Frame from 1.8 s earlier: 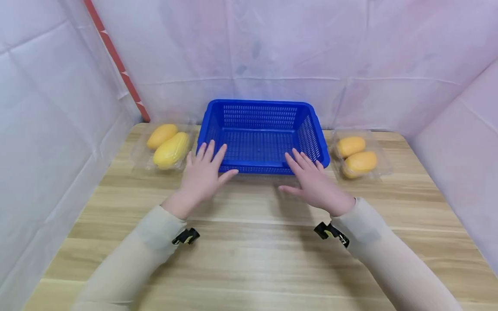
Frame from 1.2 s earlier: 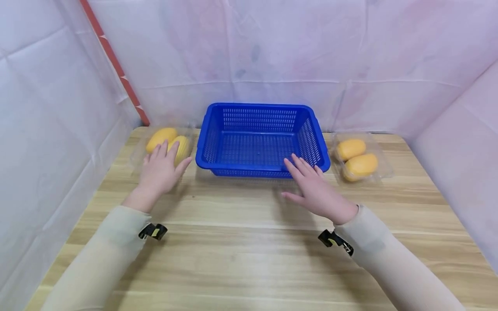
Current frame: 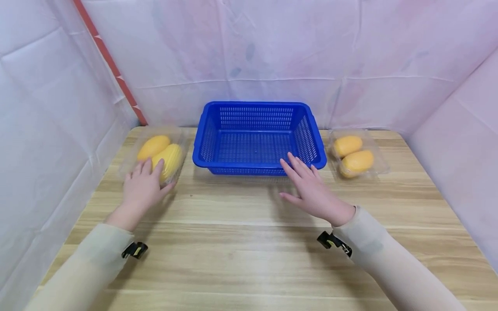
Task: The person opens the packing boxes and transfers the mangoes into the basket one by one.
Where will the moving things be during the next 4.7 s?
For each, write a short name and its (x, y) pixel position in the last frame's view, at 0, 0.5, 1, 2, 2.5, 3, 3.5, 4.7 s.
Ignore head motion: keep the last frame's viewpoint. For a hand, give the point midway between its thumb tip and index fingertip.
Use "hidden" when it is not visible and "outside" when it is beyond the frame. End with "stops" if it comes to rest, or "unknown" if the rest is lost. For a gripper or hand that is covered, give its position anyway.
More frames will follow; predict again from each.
clear plastic clamshell box: (155, 156) (150, 166) (146, 176) (151, 196) (165, 206) (178, 213) (193, 218) (208, 213)
small orange-yellow mango: (153, 148) (149, 156) (145, 166) (158, 181) (169, 188) (175, 194) (188, 201) (203, 202)
large yellow mango: (167, 162) (161, 172) (158, 184) (156, 209) (171, 219) (187, 222) (209, 229) (234, 229)
left hand: (172, 172) (165, 185) (157, 201) (145, 230) (165, 243) (186, 250) (210, 252) (247, 249)
right hand: (288, 178) (287, 182) (287, 186) (286, 192) (281, 193) (274, 209) (255, 223) (249, 254)

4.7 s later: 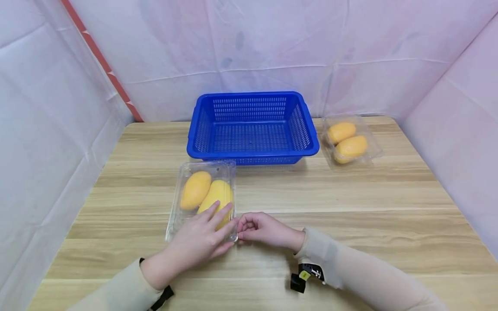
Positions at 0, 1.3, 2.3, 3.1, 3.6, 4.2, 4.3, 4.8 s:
clear plastic clamshell box: (203, 201) (204, 201) (205, 201) (202, 203) (205, 208) (204, 213) stops
left hand: (242, 235) (244, 239) (240, 240) (233, 246) (245, 178) (247, 170) (248, 169) (248, 174)
right hand: (245, 240) (239, 246) (237, 248) (248, 171) (242, 170) (247, 174) stops

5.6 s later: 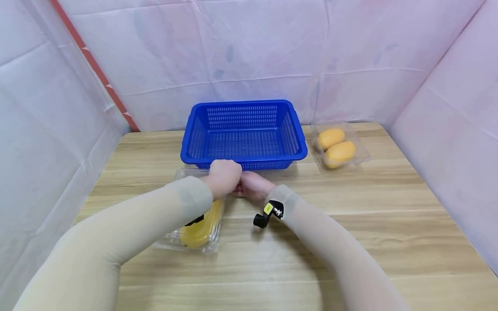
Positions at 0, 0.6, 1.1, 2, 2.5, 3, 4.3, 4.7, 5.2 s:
clear plastic clamshell box: (192, 220) (190, 220) (188, 221) (198, 214) (199, 215) (201, 212) stops
left hand: (238, 179) (236, 180) (235, 181) (223, 168) (163, 160) unknown
right hand: (235, 177) (236, 182) (233, 182) (239, 181) (239, 181) (242, 177) (251, 178) (255, 184) (251, 190)

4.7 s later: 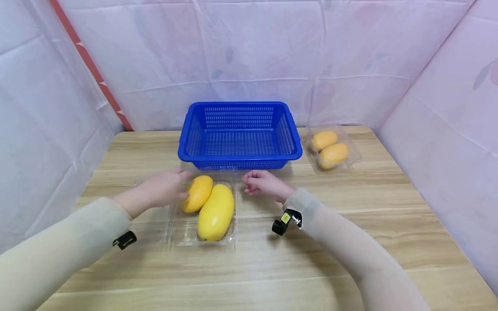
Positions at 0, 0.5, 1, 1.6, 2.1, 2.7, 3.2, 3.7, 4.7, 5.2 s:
small orange-yellow mango: (198, 194) (202, 192) (203, 192) (202, 192) (201, 191) (199, 192) (206, 188) (205, 187) (208, 185) (206, 182)
left hand: (196, 185) (209, 193) (211, 199) (211, 200) (205, 196) (203, 195) (211, 195) (209, 191) (218, 192) (210, 193)
right hand: (251, 183) (247, 189) (253, 181) (277, 161) (281, 161) (273, 162) (282, 159) stops

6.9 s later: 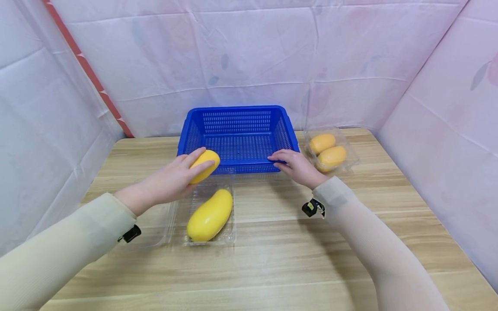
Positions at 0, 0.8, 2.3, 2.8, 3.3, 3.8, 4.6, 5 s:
small orange-yellow mango: (204, 167) (201, 162) (199, 152) (202, 147) (200, 142) (197, 139) (200, 128) (201, 126)
left hand: (210, 175) (208, 170) (208, 160) (210, 154) (208, 148) (206, 143) (209, 132) (210, 130)

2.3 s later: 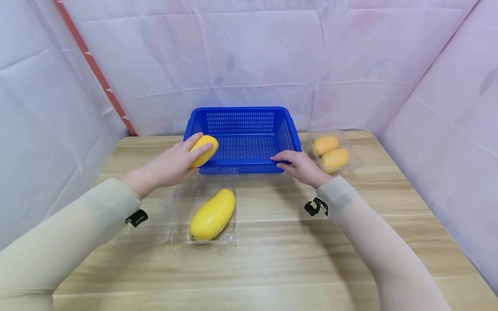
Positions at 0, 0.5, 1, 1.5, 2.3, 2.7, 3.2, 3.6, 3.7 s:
small orange-yellow mango: (203, 151) (206, 147) (204, 141) (201, 138) (204, 128) (205, 126) (207, 123) (210, 119) (210, 118)
left hand: (212, 159) (214, 153) (212, 147) (210, 143) (213, 132) (214, 129) (216, 126) (219, 121) (220, 120)

